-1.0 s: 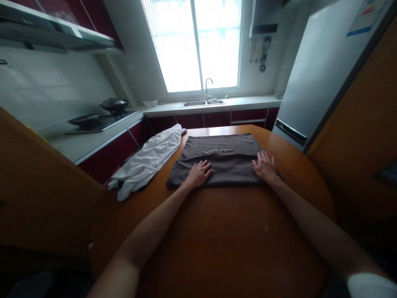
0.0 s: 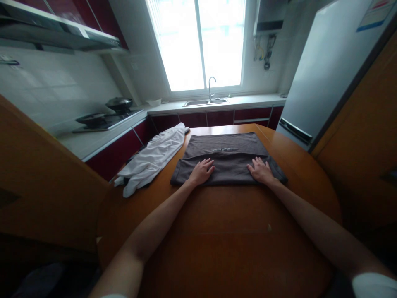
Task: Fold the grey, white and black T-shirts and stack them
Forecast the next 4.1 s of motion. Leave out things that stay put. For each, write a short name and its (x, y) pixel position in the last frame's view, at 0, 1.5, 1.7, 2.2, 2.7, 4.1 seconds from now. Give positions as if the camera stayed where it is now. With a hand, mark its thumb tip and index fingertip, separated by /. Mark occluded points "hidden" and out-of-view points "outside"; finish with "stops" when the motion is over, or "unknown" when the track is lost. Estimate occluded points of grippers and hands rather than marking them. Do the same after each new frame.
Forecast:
grey T-shirt: (228, 159) (227, 160) (226, 168) (225, 210) (222, 184) (223, 182)
left hand: (214, 167)/(215, 161) (171, 183)/(177, 182) (164, 194)/(170, 192) (119, 241)/(133, 230) (146, 167)/(151, 165) (199, 174)/(197, 164)
right hand: (248, 165)/(253, 160) (285, 181)/(280, 180) (292, 191)/(286, 190) (344, 226)/(335, 222) (286, 151)/(283, 150) (248, 161)/(253, 153)

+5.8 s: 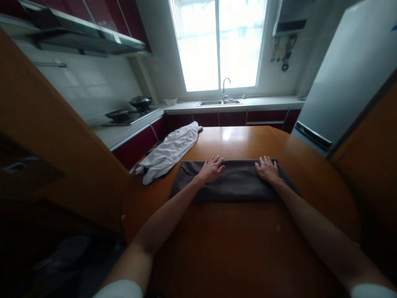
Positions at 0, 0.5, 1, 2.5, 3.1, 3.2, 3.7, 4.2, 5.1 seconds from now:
left hand: (223, 166)/(223, 158) (180, 164)/(179, 159) (182, 167)/(179, 166) (181, 168)/(179, 171) (185, 164)/(182, 160) (196, 163)/(193, 155) (223, 169)/(220, 160) (224, 170)/(224, 161) (224, 170)/(223, 161)
right hand: (255, 162)/(261, 157) (255, 163)/(260, 158) (255, 162)/(261, 158) (255, 162)/(260, 158) (255, 162)/(261, 157) (255, 161)/(261, 155) (239, 167)/(241, 158) (231, 171)/(233, 162) (247, 162)/(252, 157)

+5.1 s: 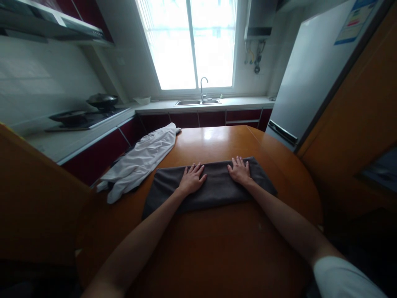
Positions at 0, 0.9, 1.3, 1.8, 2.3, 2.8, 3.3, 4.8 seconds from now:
grey T-shirt: (211, 185) (211, 185) (211, 185) (211, 185) (207, 187) (207, 187) (207, 187) (227, 185)
left hand: (206, 175)/(205, 166) (217, 180)/(215, 168) (220, 186)/(219, 174) (172, 170)/(168, 170) (167, 179)/(156, 177) (167, 178)/(159, 177) (167, 179)/(159, 177) (216, 180)/(219, 167)
right hand: (229, 165)/(233, 158) (229, 165)/(233, 158) (229, 163)/(232, 155) (228, 174)/(228, 164) (228, 175)/(227, 166) (227, 175)/(226, 167) (227, 175)/(225, 167) (215, 177)/(216, 168)

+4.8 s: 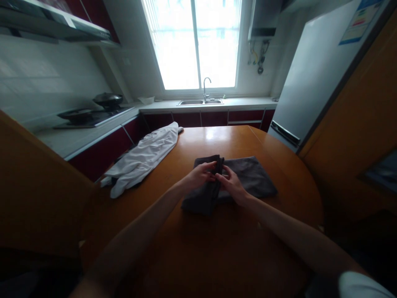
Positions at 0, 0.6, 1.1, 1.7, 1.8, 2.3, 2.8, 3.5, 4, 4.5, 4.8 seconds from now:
grey T-shirt: (227, 182) (233, 177) (244, 174) (244, 176) stops
left hand: (216, 178)/(219, 165) (210, 168)/(216, 164) (228, 189)/(232, 178) (229, 191)/(237, 182) (226, 187)/(236, 179) (225, 191)/(234, 184) (225, 190)/(235, 184) (222, 198)/(227, 192) (220, 194)/(233, 186) (221, 203)/(237, 190) (228, 166)/(228, 158)
right hand: (216, 174)/(217, 166) (242, 161)/(241, 153) (256, 160)/(254, 156) (259, 164)/(256, 159) (259, 163)/(256, 159) (260, 164)/(260, 158) (247, 160)/(248, 152) stops

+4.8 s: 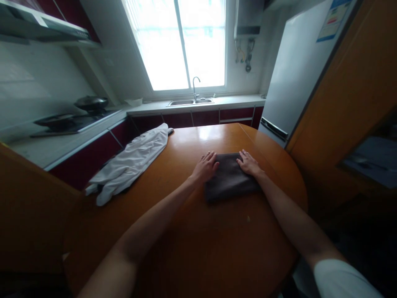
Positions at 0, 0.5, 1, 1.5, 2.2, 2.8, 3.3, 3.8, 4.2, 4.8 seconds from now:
grey T-shirt: (230, 175) (230, 175) (230, 175) (230, 175) (230, 175) (237, 165) (262, 147) stops
left hand: (217, 164)/(218, 157) (226, 174)/(224, 162) (237, 189)/(240, 174) (237, 185)/(242, 176) (194, 156)/(197, 154) (195, 156)/(197, 155) stops
right hand: (237, 159)/(239, 152) (237, 159)/(239, 152) (240, 156)/(241, 148) (245, 152)/(246, 148) (242, 160)/(245, 163) (250, 148)/(249, 150) (271, 136)/(269, 140) (274, 136)/(277, 137) (266, 135)/(269, 132) (245, 144)/(248, 140)

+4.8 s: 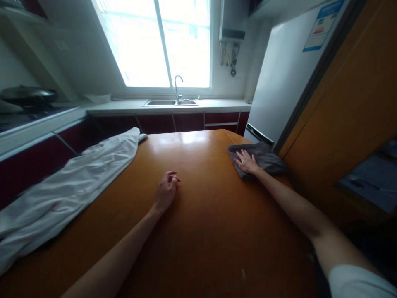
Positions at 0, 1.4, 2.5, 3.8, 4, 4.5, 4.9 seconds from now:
white T-shirt: (71, 186) (71, 186) (97, 177) (106, 193) (107, 191) (119, 192) (138, 198)
left hand: (176, 176)/(177, 173) (177, 180)/(179, 176) (70, 178)/(75, 168) (159, 179)/(159, 184) (145, 175)/(146, 172) (173, 189)/(169, 180) (197, 211)/(193, 197)
right hand: (234, 157)/(237, 151) (200, 173)/(200, 163) (198, 182)/(199, 176) (199, 182)/(199, 175) (198, 182)/(199, 175) (198, 179)/(199, 172) (205, 169)/(203, 166)

